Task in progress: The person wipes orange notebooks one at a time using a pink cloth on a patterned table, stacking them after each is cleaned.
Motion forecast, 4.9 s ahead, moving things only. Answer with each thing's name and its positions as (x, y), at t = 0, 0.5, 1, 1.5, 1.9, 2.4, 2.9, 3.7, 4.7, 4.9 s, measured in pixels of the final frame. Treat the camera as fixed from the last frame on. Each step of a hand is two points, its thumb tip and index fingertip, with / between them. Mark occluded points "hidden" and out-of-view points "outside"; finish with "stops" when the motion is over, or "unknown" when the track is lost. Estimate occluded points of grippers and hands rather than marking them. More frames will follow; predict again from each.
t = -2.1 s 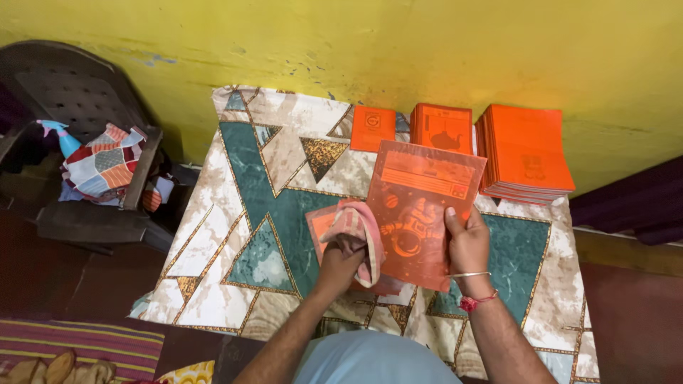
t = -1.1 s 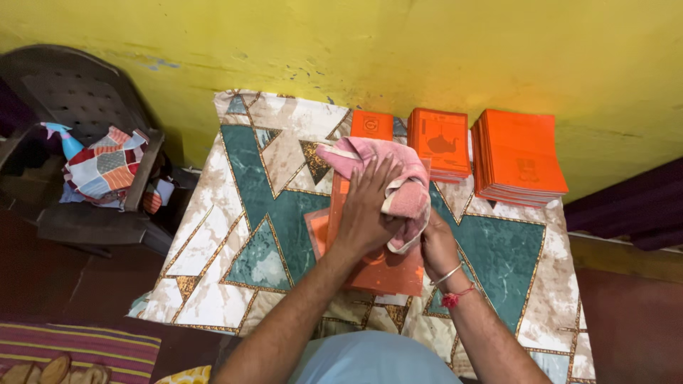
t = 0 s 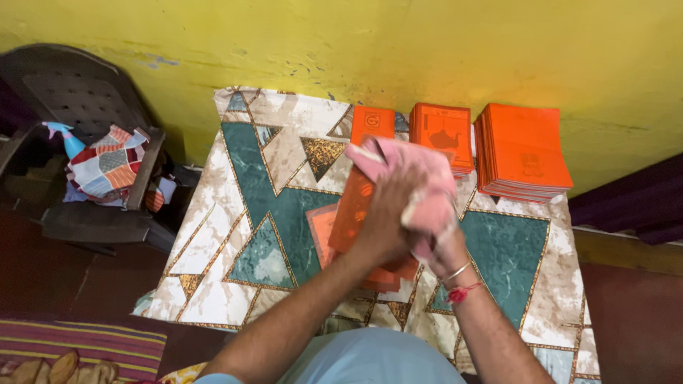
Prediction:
pink cloth: (418, 187) (410, 202) (382, 202) (387, 189) (368, 212) (344, 206) (316, 232) (304, 236) stops
orange astronaut notebook: (379, 208) (386, 203) (401, 205) (391, 211) (418, 211) (392, 190) (431, 160) (401, 182) (437, 128) (439, 126)
left hand: (426, 231)/(416, 169) (424, 249)/(417, 183) (400, 220)/(370, 175) (407, 209)/(390, 169) (359, 210)/(368, 209) (347, 217)/(345, 214) (322, 255)/(303, 232) (375, 207)/(368, 185) (408, 146)/(401, 134) (413, 141)/(405, 130)
right hand: (435, 216)/(431, 204) (437, 203)/(420, 199) (438, 208)/(418, 197) (435, 211)/(413, 201) (466, 204)/(445, 191) (416, 218)/(418, 201) (451, 195)/(459, 175) (431, 204)/(439, 187) (467, 146)/(486, 126) (468, 142)/(487, 124)

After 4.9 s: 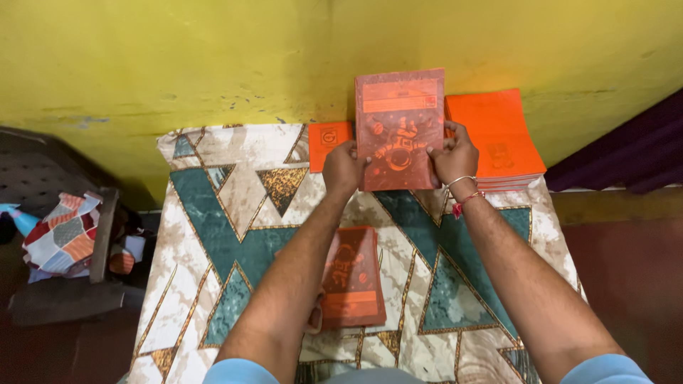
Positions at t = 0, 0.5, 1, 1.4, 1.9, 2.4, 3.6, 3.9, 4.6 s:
pink cloth: (315, 315) (315, 315) (315, 315) (315, 315) (315, 315) (315, 315) (272, 305) (283, 305) (332, 260)
orange astronaut notebook: (350, 276) (350, 276) (350, 276) (350, 276) (350, 276) (350, 276) (367, 273) (377, 275) (332, 229)
left hand: (369, 160)/(359, 148) (378, 151)/(367, 136) (380, 156)/(371, 146) (381, 156)/(370, 139) (389, 184)/(381, 146) (367, 189)/(347, 160) (316, 313)/(289, 283) (303, 309)/(291, 283) (386, 305)/(365, 254)
right hand: (429, 148)/(445, 125) (428, 141)/(442, 122) (424, 147)/(435, 128) (421, 146)/(424, 128) (407, 183)/(407, 142) (404, 182)/(417, 154) (384, 283)/(400, 282) (400, 280)/(409, 274) (381, 263)/(375, 249)

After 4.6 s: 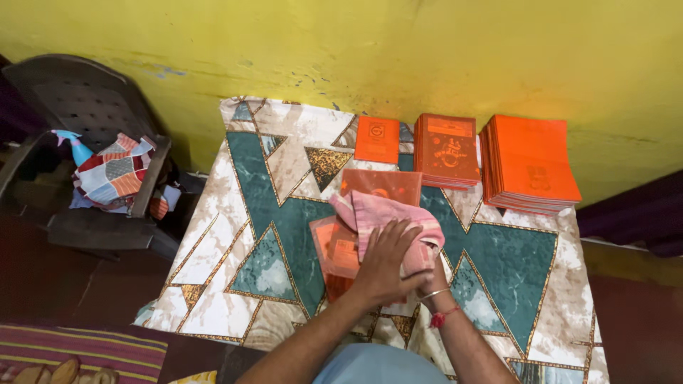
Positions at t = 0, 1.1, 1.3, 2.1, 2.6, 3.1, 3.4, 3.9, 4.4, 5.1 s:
pink cloth: (395, 222) (347, 215) (365, 239) (342, 200) (352, 213) (380, 191) (384, 213) (391, 210) (392, 182) (344, 202)
orange astronaut notebook: (376, 211) (388, 225) (415, 210) (384, 228) (398, 241) (377, 217) (386, 205) (400, 187) (364, 220) (421, 191)
left hand: (428, 275)/(416, 228) (358, 226)/(347, 209) (369, 239)/(364, 223) (350, 208)/(341, 196) (357, 224)/(344, 204) (411, 228)/(399, 180) (412, 252)/(417, 207) (423, 252)/(429, 214) (429, 225)/(427, 177) (352, 200)/(350, 190)
right hand: (415, 249)/(410, 237) (414, 237)/(414, 219) (433, 227)/(438, 205) (412, 238)/(412, 217) (430, 203)/(432, 186) (416, 198)/(416, 181) (431, 205)/(427, 183) (446, 193)/(439, 176) (432, 208)/(424, 200) (479, 193)/(466, 173)

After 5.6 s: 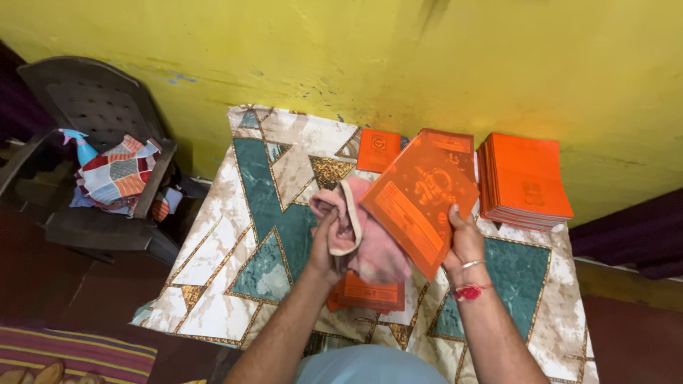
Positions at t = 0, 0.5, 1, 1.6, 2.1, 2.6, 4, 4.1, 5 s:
pink cloth: (357, 228) (350, 199) (342, 170) (368, 177) (401, 230) (408, 204) (394, 195) (377, 181) (422, 231)
orange astronaut notebook: (422, 201) (368, 221) (390, 250) (387, 212) (394, 191) (393, 206) (383, 250) (393, 235) (387, 186)
left hand: (337, 212)/(350, 204) (334, 227)/(353, 218) (313, 173)/(338, 162) (378, 195)/(364, 160) (425, 268)/(429, 227) (425, 250)/(426, 201) (386, 209)/(380, 183) (374, 196)/(365, 180) (439, 255)/(425, 201)
right hand: (453, 203)/(449, 190) (389, 227)/(404, 195) (415, 246)/(410, 219) (413, 212)/(411, 191) (438, 213)/(431, 198) (438, 213)/(425, 203) (417, 228)/(408, 221) (425, 223)/(416, 217) (436, 216)/(419, 203)

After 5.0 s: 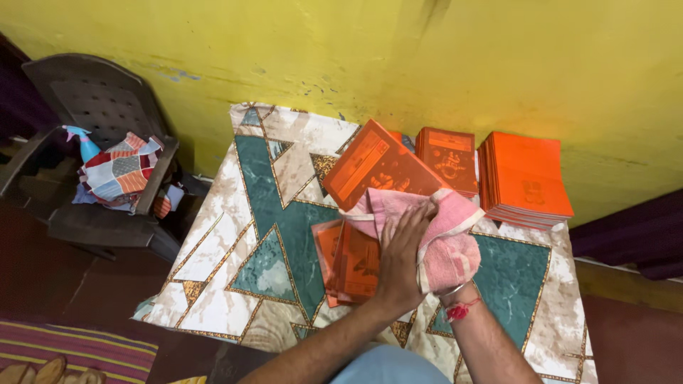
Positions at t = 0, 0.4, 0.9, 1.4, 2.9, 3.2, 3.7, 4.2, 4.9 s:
pink cloth: (427, 233) (369, 169) (320, 173) (357, 202) (422, 242) (396, 184) (414, 241) (411, 250) (328, 199)
orange astronaut notebook: (393, 187) (403, 212) (394, 220) (413, 217) (392, 208) (379, 239) (411, 204) (403, 216) (415, 229)
left hand: (444, 256)/(431, 203) (370, 177)/(365, 174) (336, 175)/(307, 165) (365, 217)/(365, 221) (442, 277)/(423, 220) (411, 224)/(401, 162) (421, 277)/(411, 220) (408, 296)/(421, 242) (341, 217)/(313, 191)
right hand: (441, 217)/(424, 204) (445, 224)/(419, 209) (447, 248)/(432, 231) (440, 222)/(438, 207) (429, 226)/(425, 213) (408, 239)/(402, 232) (438, 231)/(436, 218) (447, 229)/(434, 225) (447, 237)/(438, 221)

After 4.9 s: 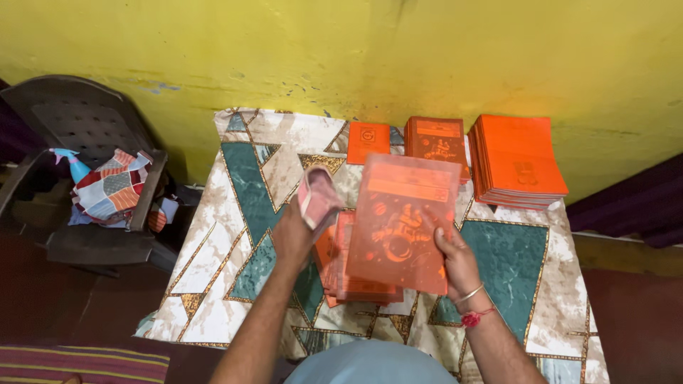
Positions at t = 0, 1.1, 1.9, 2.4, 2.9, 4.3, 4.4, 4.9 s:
pink cloth: (319, 199) (287, 257) (287, 257) (287, 257) (287, 257) (287, 257) (288, 261) (307, 253)
orange astronaut notebook: (403, 223) (427, 177) (435, 137) (434, 135) (434, 135) (434, 147) stops
orange jet-plane notebook: (369, 286) (369, 286) (369, 286) (369, 286) (369, 286) (364, 270) (365, 271) (396, 262)
left hand: (329, 218)/(299, 194) (395, 192)/(390, 169) (412, 158)/(405, 139) (415, 187)/(410, 149) (412, 187)/(407, 155) (342, 266)/(335, 238) (329, 266)/(312, 238) (294, 249)/(295, 249)
right hand: (436, 229)/(427, 214) (443, 196)/(465, 168) (446, 159)/(452, 142) (435, 189)/(439, 151) (438, 187)/(440, 149) (381, 274)/(394, 272) (387, 275)/(395, 268) (416, 270)/(421, 259)

